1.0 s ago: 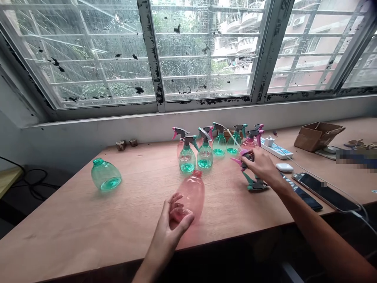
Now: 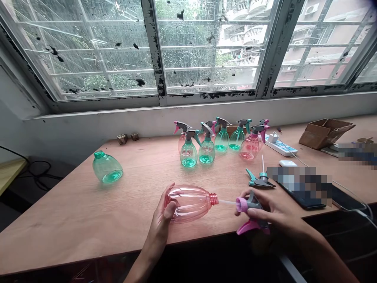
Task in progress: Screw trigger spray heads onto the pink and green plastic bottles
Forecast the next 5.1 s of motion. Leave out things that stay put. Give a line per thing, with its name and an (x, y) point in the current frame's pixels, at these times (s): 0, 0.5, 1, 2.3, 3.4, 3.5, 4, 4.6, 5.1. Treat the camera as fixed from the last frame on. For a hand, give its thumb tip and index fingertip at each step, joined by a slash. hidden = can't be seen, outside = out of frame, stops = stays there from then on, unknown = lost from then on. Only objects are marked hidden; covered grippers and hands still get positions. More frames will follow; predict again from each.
pink plastic bottle: (190, 203) (194, 205) (202, 206) (200, 208) stops
pink and grey trigger spray head: (252, 209) (234, 201) (237, 202) stops
left hand: (173, 198)/(174, 185) (181, 203)/(177, 186) (196, 224)/(182, 185) (198, 225)/(181, 185) (198, 221)/(180, 184) (198, 222)/(178, 184) (198, 223)/(179, 183) stops
right hand: (246, 209)/(241, 204) (224, 202)/(222, 195) (225, 205)/(225, 200) (223, 211)/(224, 205) stops

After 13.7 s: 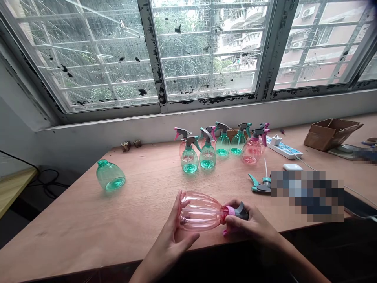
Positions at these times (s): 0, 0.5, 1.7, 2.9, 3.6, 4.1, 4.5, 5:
pink plastic bottle: (200, 211) (202, 213) (202, 214) (203, 215) (203, 216) (203, 215) (203, 217) (200, 239)
pink and grey trigger spray head: (238, 211) (239, 212) (239, 212) (240, 211) (240, 212) (240, 212) (240, 213) (246, 246)
left hand: (195, 231)/(179, 193) (195, 232)/(181, 193) (195, 234)/(182, 195) (196, 236)/(182, 196) (196, 238)/(183, 195) (195, 235)/(183, 195) (196, 240)/(184, 196) (185, 254)/(187, 205)
right hand: (225, 218)/(224, 214) (225, 216)/(224, 215) (227, 215)/(226, 215) (227, 216)/(227, 214) (227, 216)/(227, 215) (227, 213)/(227, 217) (228, 214)/(228, 219) (236, 262)/(224, 234)

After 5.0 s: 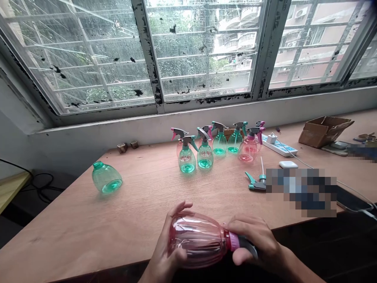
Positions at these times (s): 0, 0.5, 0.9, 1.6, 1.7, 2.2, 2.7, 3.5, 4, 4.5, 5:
pink plastic bottle: (199, 239) (199, 247) (196, 245) (199, 225) (200, 226) (199, 224) (231, 167) (230, 154) stops
pink and grey trigger spray head: (243, 244) (237, 227) (238, 230) (240, 204) (241, 204) (241, 207) (261, 154) (235, 136) stops
green plastic bottle: (107, 178) (107, 178) (107, 178) (107, 178) (107, 178) (107, 178) (107, 178) (107, 178) (107, 178) (131, 190) (181, 205)
teal and grey trigger spray head: (257, 185) (257, 185) (257, 185) (257, 185) (257, 185) (257, 185) (257, 185) (257, 185) (249, 214) (249, 238) (240, 178)
left hand: (183, 255)/(184, 205) (203, 275)/(187, 229) (192, 277)/(178, 231) (205, 262)/(185, 206) (205, 261)/(186, 204) (201, 252)/(186, 202) (197, 236)/(195, 206) (190, 229)/(185, 203) (111, 164)/(87, 154) (139, 184)/(129, 177) (191, 212)/(171, 187)
right hand: (233, 261)/(222, 233) (225, 212)/(230, 233) (234, 230)/(219, 225) (242, 211)/(233, 217) (242, 209)/(235, 218) (238, 208)/(233, 220) (257, 158)/(259, 153) (240, 147)/(248, 133) (253, 235)/(243, 207) (258, 244)/(243, 230) (240, 182)/(233, 182)

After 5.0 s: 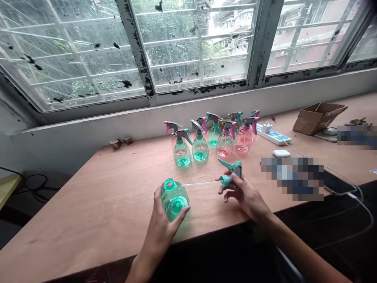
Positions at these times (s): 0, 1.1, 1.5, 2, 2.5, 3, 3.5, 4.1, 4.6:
green plastic bottle: (175, 200) (167, 200) (169, 202) (172, 204) (176, 207) (189, 214) (191, 214) (194, 215) (193, 219)
teal and grey trigger spray head: (232, 172) (237, 172) (236, 174) (232, 179) (231, 179) (230, 201) (230, 196) (233, 194) (232, 197)
left hand: (185, 206)/(165, 183) (152, 200)/(157, 189) (155, 200)/(161, 191) (158, 201)/(161, 189) (165, 203)/(165, 189) (187, 229)/(176, 195) (194, 236)/(182, 193) (190, 235)/(179, 193) (189, 244)/(176, 192)
right hand: (233, 175)/(226, 175) (236, 172)/(233, 175) (235, 175)/(233, 176) (229, 186)/(225, 181) (230, 187)/(225, 184) (217, 215)/(214, 200) (218, 205)/(218, 203) (220, 203)/(221, 200) (219, 207)/(219, 203)

